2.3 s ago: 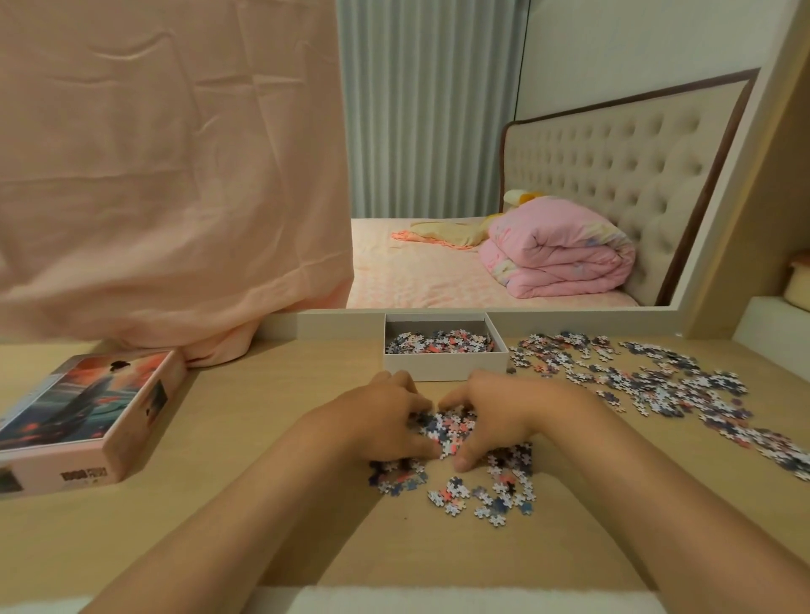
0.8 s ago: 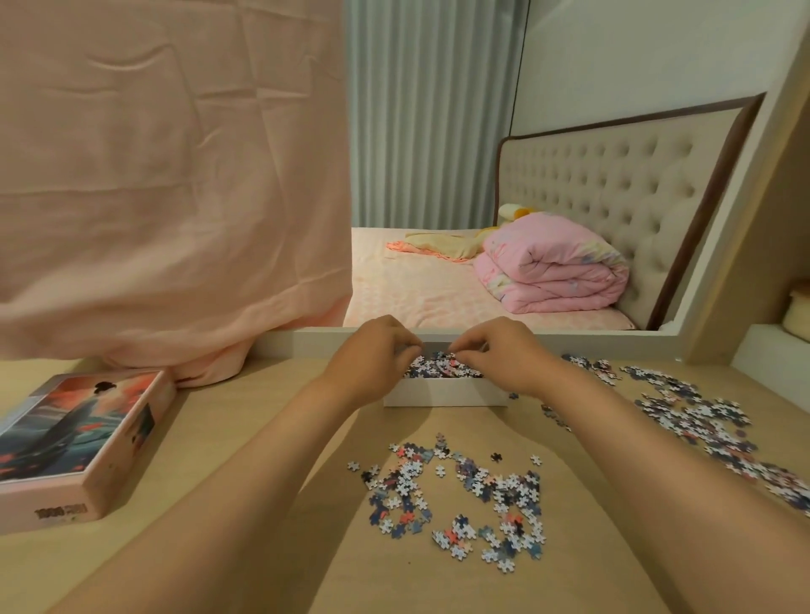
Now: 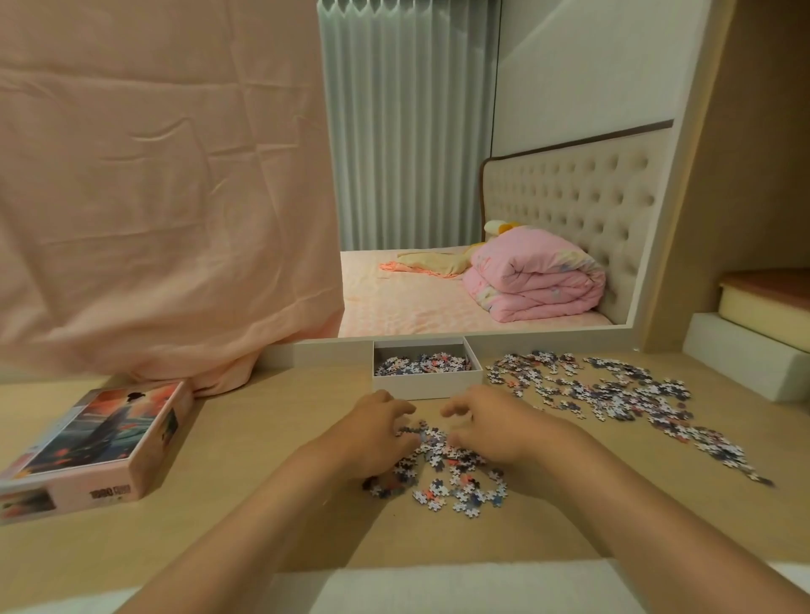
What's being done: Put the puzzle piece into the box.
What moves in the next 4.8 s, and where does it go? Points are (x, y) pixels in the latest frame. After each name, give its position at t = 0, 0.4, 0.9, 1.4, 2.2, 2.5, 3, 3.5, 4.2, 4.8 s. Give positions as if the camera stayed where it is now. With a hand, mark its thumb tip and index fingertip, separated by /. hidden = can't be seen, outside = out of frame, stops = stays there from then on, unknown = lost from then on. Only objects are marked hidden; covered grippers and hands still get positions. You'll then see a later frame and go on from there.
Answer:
open white puzzle box: (427, 370) (427, 370) (427, 370) (418, 389) stops
small pile of puzzle pieces: (438, 468) (435, 469) (435, 469) (435, 469) (434, 458) (430, 457) (420, 364) (417, 381) (437, 474) (434, 470)
left hand: (426, 432)/(416, 401) (441, 461)/(441, 417) (402, 406)/(392, 365) (403, 407)/(400, 386) (435, 467)/(434, 430) (426, 454)/(432, 438) (420, 364)/(419, 361) (409, 374)/(417, 365) (412, 455)/(419, 433) (412, 466)/(422, 437)
right hand: (443, 436)/(438, 405) (427, 462)/(432, 412) (440, 397)/(427, 367) (442, 411)/(424, 394) (425, 471)/(425, 427) (429, 455)/(424, 437) (421, 368)/(422, 364) (425, 366)/(413, 367) (442, 433)/(422, 432) (449, 466)/(438, 441)

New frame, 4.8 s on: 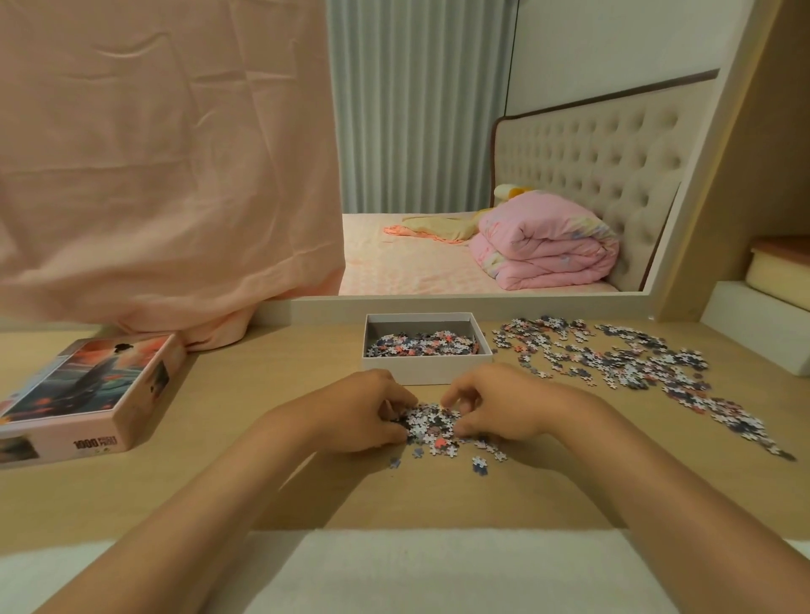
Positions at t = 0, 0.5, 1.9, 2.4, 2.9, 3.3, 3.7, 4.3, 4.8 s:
small pile of puzzle pieces: (434, 432) (440, 426) (423, 416) (418, 322) (419, 342) (424, 422) (421, 425) (416, 423) (408, 421)
left hand: (412, 428)/(423, 399) (457, 440)/(454, 398) (419, 422)/(424, 407) (413, 322)/(410, 319) (412, 331)/(420, 329) (440, 424)/(448, 386) (411, 432)/(408, 379) (402, 433)/(404, 374) (391, 424)/(386, 380)
right hand: (450, 429)/(440, 403) (464, 447)/(464, 428) (424, 427)/(422, 406) (416, 328)/(417, 320) (426, 328)/(415, 328) (478, 433)/(471, 423) (434, 400)/(430, 391) (435, 430)/(423, 391) (423, 421)/(424, 383)

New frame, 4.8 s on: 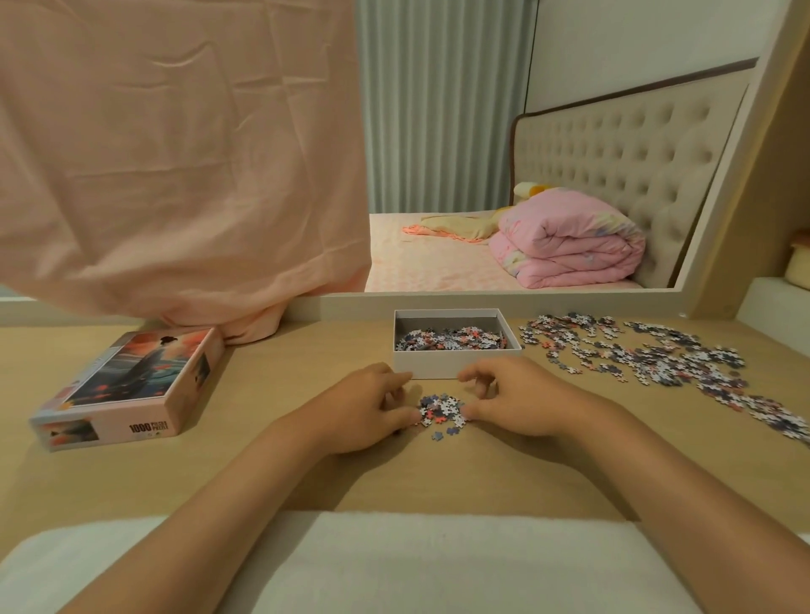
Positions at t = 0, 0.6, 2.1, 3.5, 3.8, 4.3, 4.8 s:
small pile of puzzle pieces: (440, 413) (438, 411) (439, 414) (431, 339) (445, 339) (435, 418) (441, 409)
left hand: (424, 415)/(417, 373) (436, 417)/(435, 398) (442, 477)/(437, 449) (429, 343)/(431, 347) (437, 326)/(444, 323) (426, 330)/(436, 324) (452, 420)/(455, 400)
right hand: (455, 412)/(455, 377) (430, 421)/(429, 402) (443, 429)/(440, 396) (435, 347)/(434, 349) (455, 334)/(451, 341) (448, 346)/(436, 350) (452, 392)/(448, 385)

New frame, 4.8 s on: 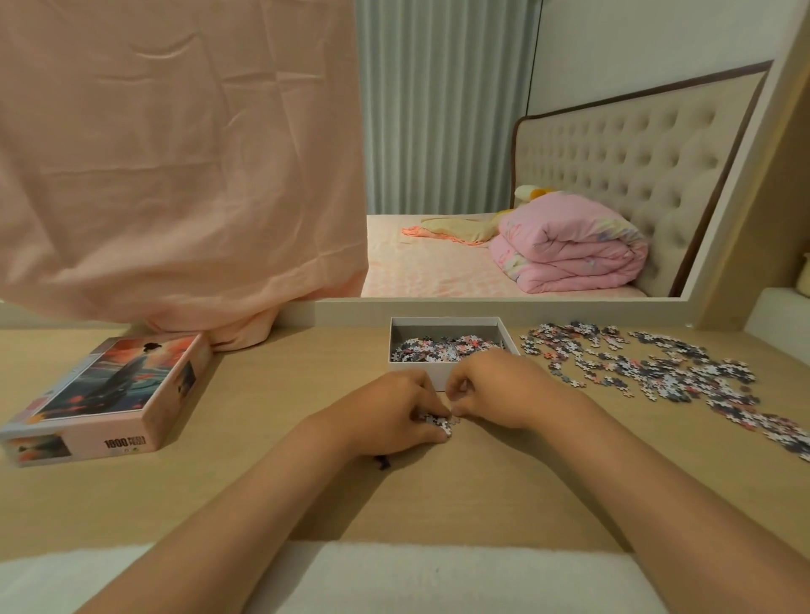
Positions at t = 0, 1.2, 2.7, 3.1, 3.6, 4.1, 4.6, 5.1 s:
small pile of puzzle pieces: (438, 424) (402, 448) (415, 442) (408, 443) (415, 438) (415, 438) (412, 439) (419, 442)
left hand: (450, 437)/(454, 414) (425, 398)/(433, 396) (410, 442)/(416, 434) (400, 449)/(408, 425) (407, 416)/(410, 418) (422, 366)/(429, 350) (397, 443)/(406, 434) (406, 442)/(418, 434)
right hand: (450, 407)/(446, 399) (455, 439)/(456, 426) (441, 442)/(443, 435) (414, 453)/(402, 421) (433, 391)/(440, 388) (441, 373)/(431, 373) (436, 432)/(432, 424) (422, 424)/(422, 424)

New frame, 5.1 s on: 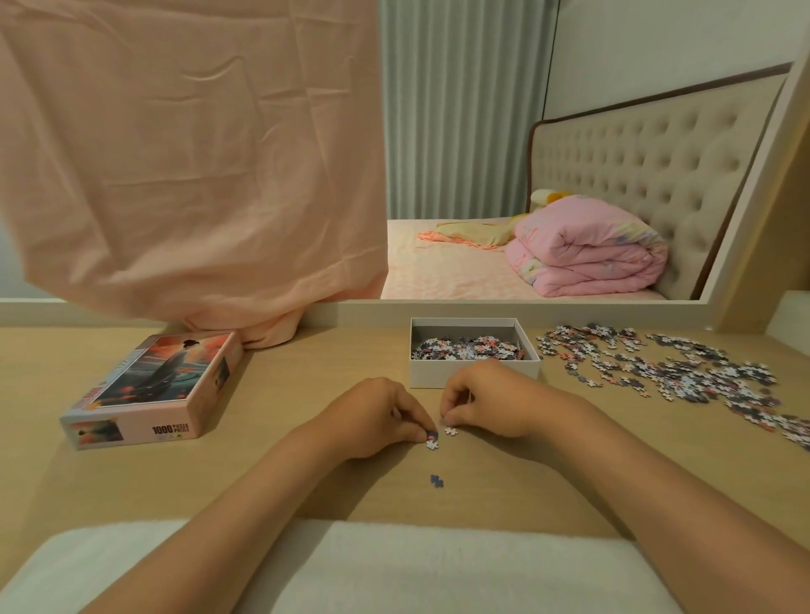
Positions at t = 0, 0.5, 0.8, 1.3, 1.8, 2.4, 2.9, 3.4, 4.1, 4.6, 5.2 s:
open white puzzle box: (472, 352) (472, 352) (472, 352) (472, 352) (472, 352) (472, 352) (455, 355) (444, 356) stops
small pile of puzzle pieces: (439, 436) (441, 439) (441, 439) (443, 441) (463, 395) (484, 349) hidden hidden hidden hidden hidden
large pile of puzzle pieces: (628, 361) (628, 361) (628, 361) (628, 361) (628, 361) (628, 361) (628, 361) (630, 351) (624, 369) (625, 373) (617, 383)
dark blue puzzle piece: (437, 481) (437, 481) (437, 481) (437, 481) (443, 483) (495, 346) hidden hidden hidden hidden hidden
left hand: (427, 435)/(438, 428) (452, 341)/(455, 342) (443, 355)/(447, 357) (438, 443)/(439, 435) (425, 402)/(427, 402) (481, 344)/(483, 341) (464, 360)/(457, 319) (597, 364)/(565, 324) (600, 345)/(572, 326) (601, 340)/(597, 324) (614, 363)/(599, 334)
right hand: (442, 418)/(442, 418) (481, 337)/(476, 339) (455, 408)/(446, 401) (447, 448)/(437, 435) (442, 485)/(437, 474) (494, 338)/(496, 338) (471, 356)/(483, 323) (606, 364)/(621, 337) (603, 333)/(602, 320) (610, 336)/(587, 332) (605, 353)/(596, 337)

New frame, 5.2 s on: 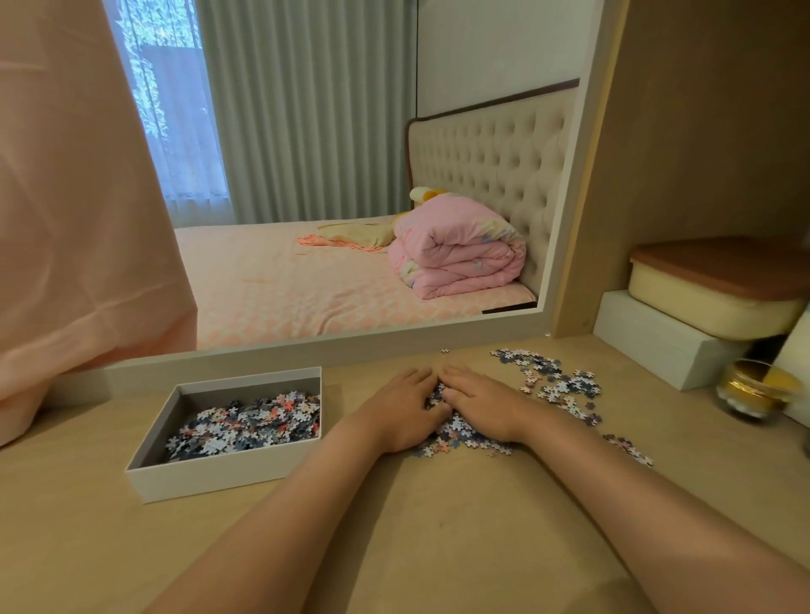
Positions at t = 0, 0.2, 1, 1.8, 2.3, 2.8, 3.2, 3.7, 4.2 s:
open white puzzle box: (235, 436) (235, 436) (235, 436) (262, 405) (243, 431) (234, 442) (234, 442) (234, 435) (218, 455)
large pile of puzzle pieces: (453, 424) (448, 454) (364, 515) (327, 546) (300, 563) (315, 563) (262, 555) (260, 548) (255, 554)
left hand: (450, 401)/(438, 363) (444, 426)/(432, 381) (327, 466)/(350, 439) (252, 422)/(290, 387) (254, 450)/(279, 419) outside/(342, 494) (234, 534)/(249, 460) (218, 471)/(231, 421) (223, 551)/(243, 501)
right hand: (443, 388)/(437, 365) (435, 408)/(428, 382) (377, 487)/(389, 434) (311, 501)/(322, 443) (276, 476)/(264, 459) (319, 509)/(340, 480) (284, 468)/(275, 444) (288, 431)/(270, 426) (236, 557)/(229, 507)

